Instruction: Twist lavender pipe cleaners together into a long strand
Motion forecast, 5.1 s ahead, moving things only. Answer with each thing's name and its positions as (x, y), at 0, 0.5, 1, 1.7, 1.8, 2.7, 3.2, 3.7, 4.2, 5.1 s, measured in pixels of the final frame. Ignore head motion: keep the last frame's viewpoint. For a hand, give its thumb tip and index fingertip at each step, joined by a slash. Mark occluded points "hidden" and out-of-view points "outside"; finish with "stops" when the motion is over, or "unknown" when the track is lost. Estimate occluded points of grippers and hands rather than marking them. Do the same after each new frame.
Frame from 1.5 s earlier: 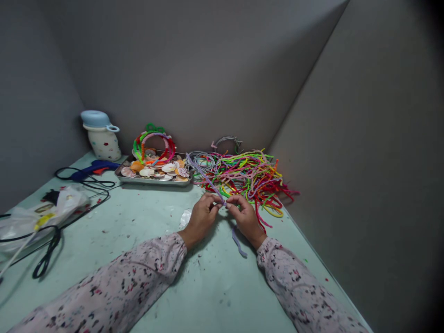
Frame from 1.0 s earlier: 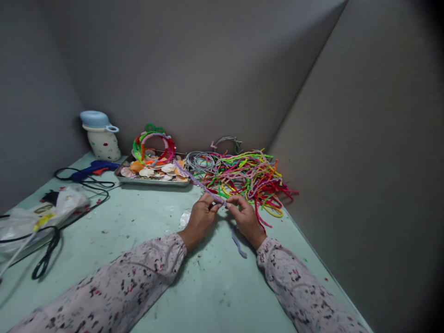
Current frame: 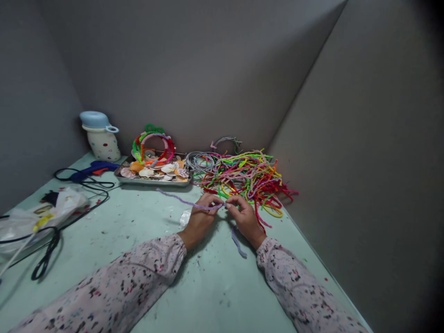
left hand: (220, 204)/(224, 206) (220, 204)/(225, 204) (219, 205)/(224, 206) (224, 207)/(219, 210) (225, 207)/(220, 211) (222, 203)/(217, 211) (219, 202)/(217, 204) stops
right hand: (229, 205)/(227, 203) (228, 204)/(224, 203) (228, 205)/(224, 204) (230, 204)/(226, 202) (229, 205)/(226, 203) (223, 211)/(221, 212) (221, 209)/(219, 209) (221, 209)/(219, 207) stops

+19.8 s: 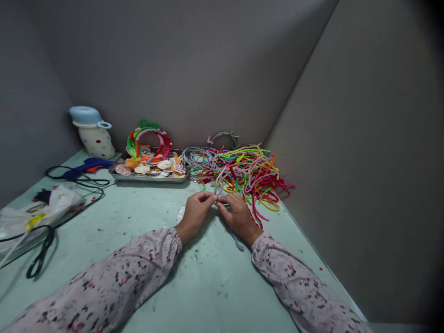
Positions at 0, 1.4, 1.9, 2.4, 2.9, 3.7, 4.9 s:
lavender pipe cleaner strand: (217, 198) (216, 197) (217, 197) (217, 197) (219, 198) (237, 193) (218, 196)
right hand: (219, 204)/(216, 203) (218, 204)/(216, 203) (218, 204)/(216, 203) (219, 204)/(217, 204) (224, 199)/(221, 199) (247, 180)/(242, 180) (221, 203)/(218, 201)

